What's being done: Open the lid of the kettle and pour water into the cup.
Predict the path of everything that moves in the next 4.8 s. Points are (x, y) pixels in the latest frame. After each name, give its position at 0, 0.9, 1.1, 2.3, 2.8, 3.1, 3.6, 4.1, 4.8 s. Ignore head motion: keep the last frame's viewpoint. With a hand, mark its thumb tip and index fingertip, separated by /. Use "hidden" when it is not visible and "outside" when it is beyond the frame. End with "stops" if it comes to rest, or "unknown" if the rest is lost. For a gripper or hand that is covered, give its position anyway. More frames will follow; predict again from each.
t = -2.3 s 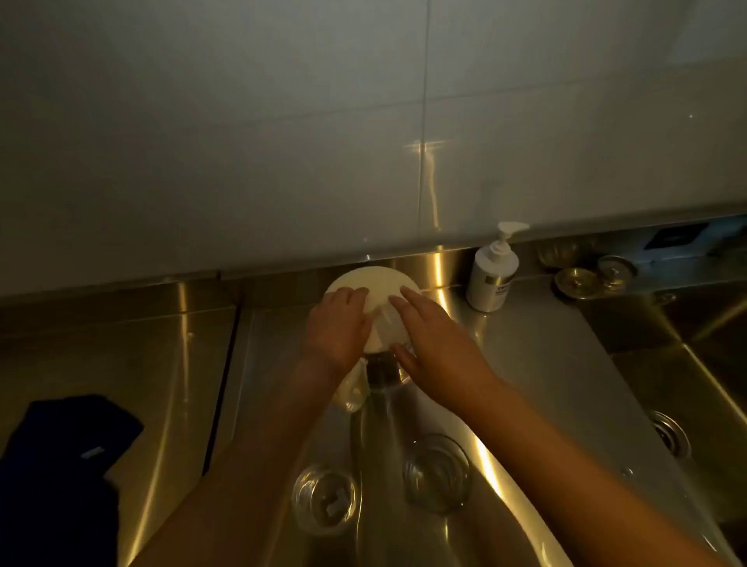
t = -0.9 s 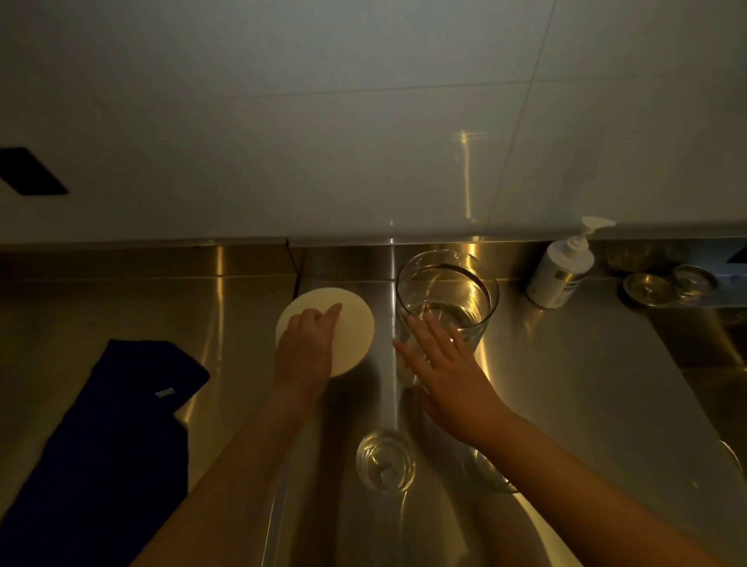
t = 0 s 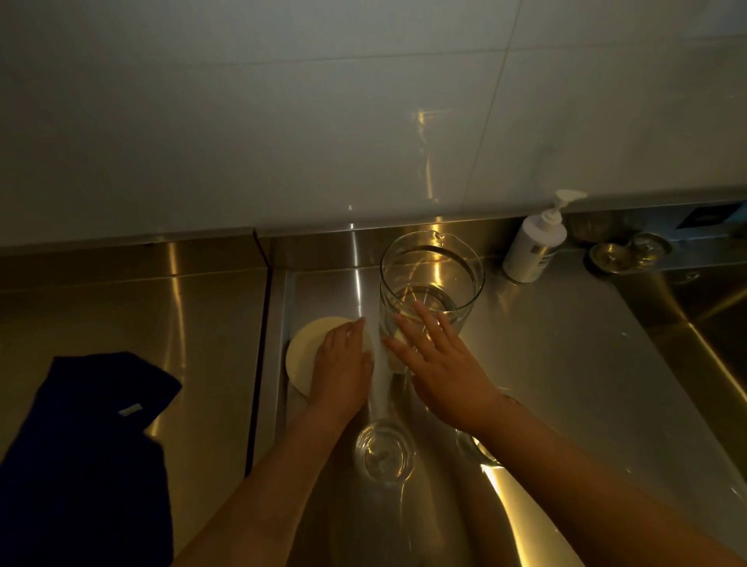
glass kettle with cream handle and base: (428, 295) (428, 295) (428, 295) (449, 302) (458, 297) (466, 297) (469, 295) (475, 308) (487, 310)
left hand: (368, 346)/(359, 312) (415, 379)/(434, 327) (425, 398)/(439, 345) (498, 499)/(484, 442) (500, 490)/(494, 421) (507, 474)/(497, 404) (494, 492)/(491, 414) (503, 503)/(487, 418) (495, 461)/(493, 398)
right hand: (417, 371)/(389, 332) (460, 450)/(466, 400) (451, 457)/(457, 395) (458, 382)/(441, 386) (495, 367)/(476, 365) (555, 360)/(518, 360) (521, 356)/(499, 352) (541, 372)/(509, 368) (547, 382)/(497, 365)

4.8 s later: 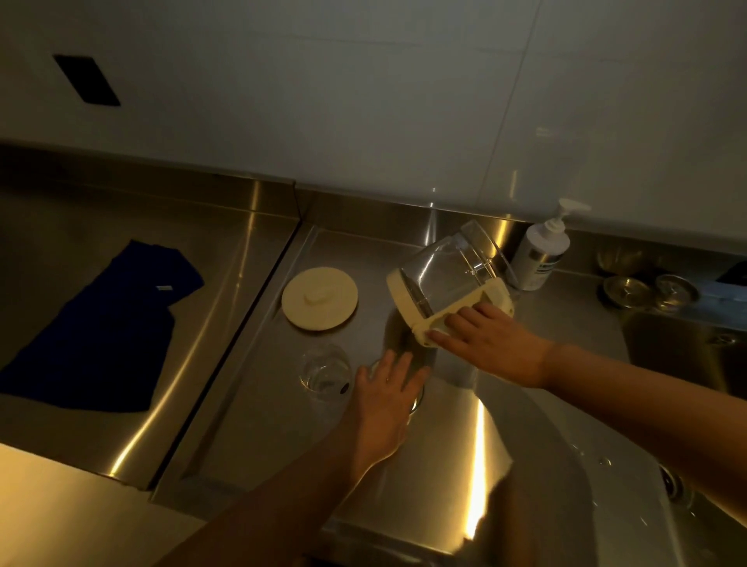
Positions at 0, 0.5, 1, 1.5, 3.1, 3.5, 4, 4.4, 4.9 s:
glass kettle with cream handle and base: (449, 281) (465, 288) (436, 290) (277, 256) (72, 226) (55, 212) (68, 219) (69, 219) (83, 223)
clear round glass cup: (398, 388) (398, 392) (347, 363) (160, 349) (42, 329) stops
left hand: (412, 408)/(427, 354) (403, 433)/(421, 373) (361, 396)/(375, 328) (185, 378)/(192, 306) (46, 357)/(77, 285) (30, 288)/(41, 240) (54, 274)/(53, 229) (81, 269)/(44, 212) (83, 277)/(62, 221)
right hand: (483, 358)/(438, 325) (484, 343)/(434, 298) (448, 284)/(412, 233) (272, 261)/(220, 194) (62, 213)/(51, 174) (43, 228)/(58, 196) (35, 236)/(51, 219) (44, 246)/(43, 219) (159, 301)/(167, 275)

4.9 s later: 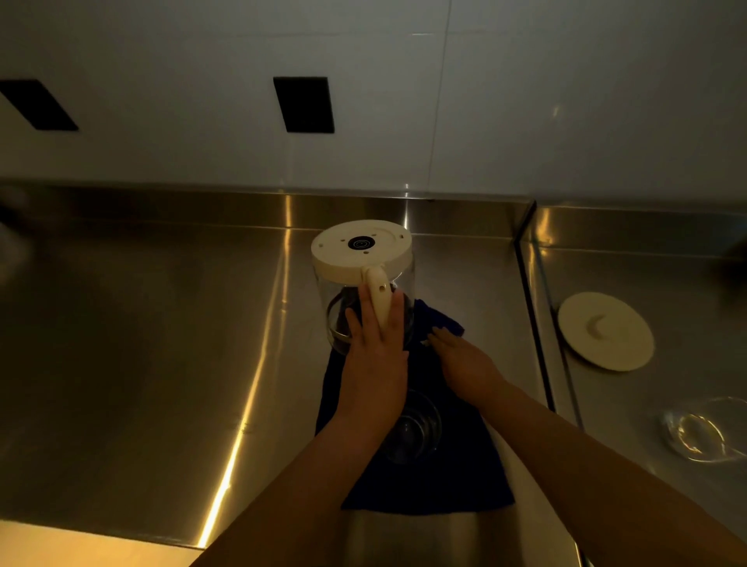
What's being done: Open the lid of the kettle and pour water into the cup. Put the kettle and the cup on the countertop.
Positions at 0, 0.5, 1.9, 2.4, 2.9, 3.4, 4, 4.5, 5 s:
round cream kettle lid: (605, 331) (605, 331) (605, 331) (605, 331) (605, 331) (605, 331) (605, 330) (597, 339) (579, 370)
glass kettle with cream handle and base: (365, 284) (368, 283) (394, 285) (420, 292) stops
small clear glass cup: (706, 431) (706, 431) (706, 431) (706, 431) (706, 431) (706, 431) (700, 427) (697, 425) (690, 433)
dark blue towel: (413, 421) (418, 402) (406, 393) stops
left hand: (410, 354)/(395, 291) (406, 353)/(400, 290) (407, 366)/(413, 298) (404, 375)/(423, 302) (471, 365)/(475, 307) (644, 383)/(658, 333) (630, 343)/(630, 317) (618, 355)/(628, 322) (605, 402)/(615, 355)
right hand: (437, 361)/(428, 328) (479, 334)/(463, 300) (449, 237)/(421, 241) (442, 281)/(463, 248) (488, 319)/(508, 281) (692, 408)/(724, 368) (709, 431)/(703, 384) (698, 445)/(698, 383) (693, 445)/(699, 387)

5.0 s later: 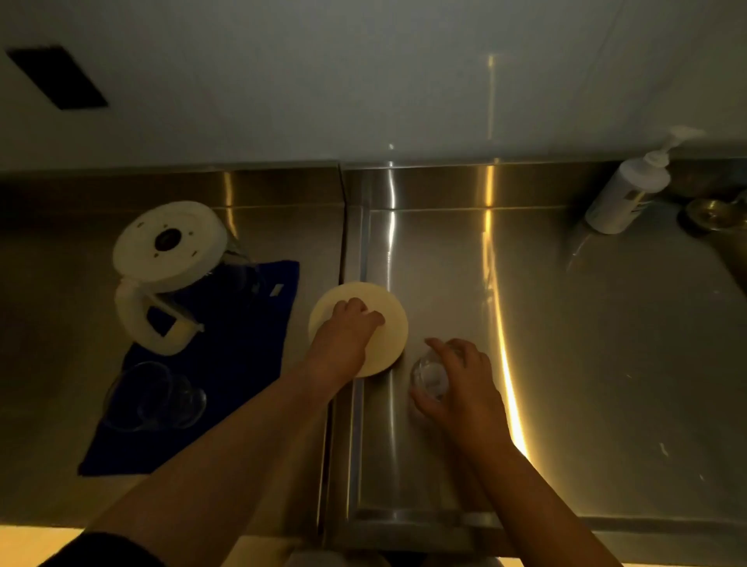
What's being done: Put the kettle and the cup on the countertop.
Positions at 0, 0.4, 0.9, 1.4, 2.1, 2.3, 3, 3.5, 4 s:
round cream kettle lid: (358, 329) (225, 369) outside outside outside outside outside outside outside
small clear glass cup: (432, 378) (303, 420) outside outside outside outside outside outside outside
left hand: (362, 357)/(381, 312) (231, 410)/(255, 346) outside outside outside outside outside outside outside
right hand: (411, 389)/(427, 335) (275, 441)/(297, 365) outside outside outside outside outside outside outside

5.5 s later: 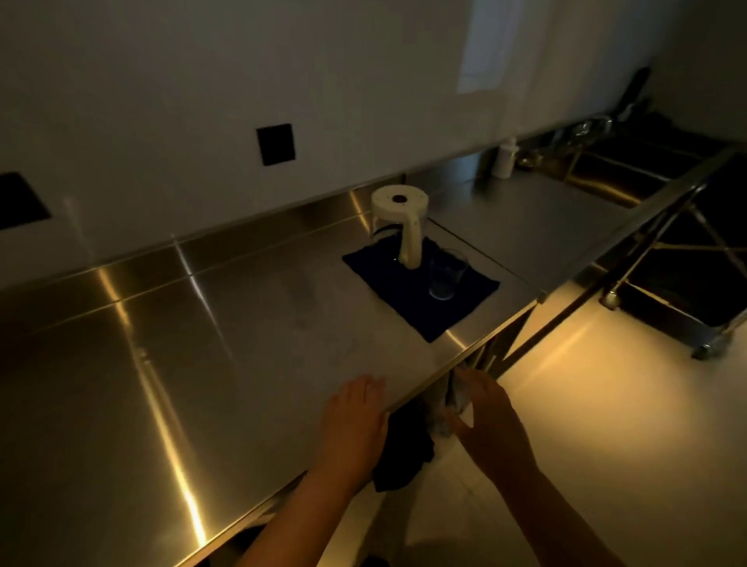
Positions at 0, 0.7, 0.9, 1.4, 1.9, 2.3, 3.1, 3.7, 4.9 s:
clear round glass cup: (446, 275) (446, 275) (446, 275) (446, 275) (448, 280) (436, 293) (437, 296) (455, 267) (450, 272)
left hand: (387, 400)/(383, 363) (433, 303)/(436, 281) (435, 292)/(435, 273) (462, 267)/(443, 240) (466, 269)/(448, 244) (447, 295)/(434, 263) (445, 315)/(433, 287) (467, 270)/(451, 252) (453, 275)/(438, 253)
right hand: (440, 406)/(457, 366) (466, 324)/(482, 299) (462, 306)/(476, 283) (464, 270)/(464, 249) (457, 279)/(447, 258) (445, 293)/(435, 269) (448, 296)/(432, 272) (463, 271)/(451, 244) (460, 262)/(449, 249)

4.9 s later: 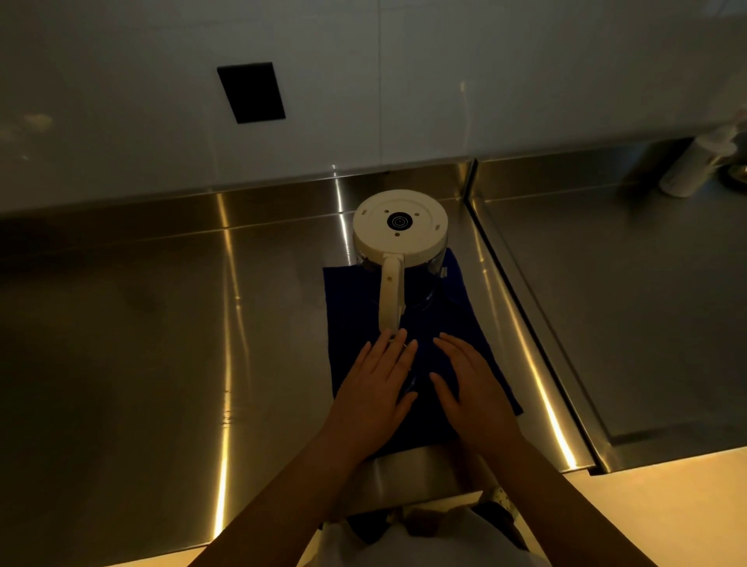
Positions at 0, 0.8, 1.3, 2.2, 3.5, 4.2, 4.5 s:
glass kettle with cream handle and base: (400, 249) (402, 249) (403, 249) (417, 253) stops
clear round glass cup: (411, 380) hidden hidden hidden (375, 383) (403, 395) (376, 411)
left hand: (413, 388)/(410, 338) (410, 388)/(407, 343) (405, 386)/(407, 343) (413, 378)/(409, 331) (371, 401)/(363, 355) (398, 415)/(403, 345) (418, 407)/(419, 350)
right hand: (431, 373)/(434, 337) (419, 300)/(380, 268) (406, 302)/(382, 291) (452, 318)/(421, 306) (445, 323)/(424, 317) (446, 323)/(426, 317) (460, 326)/(434, 328)

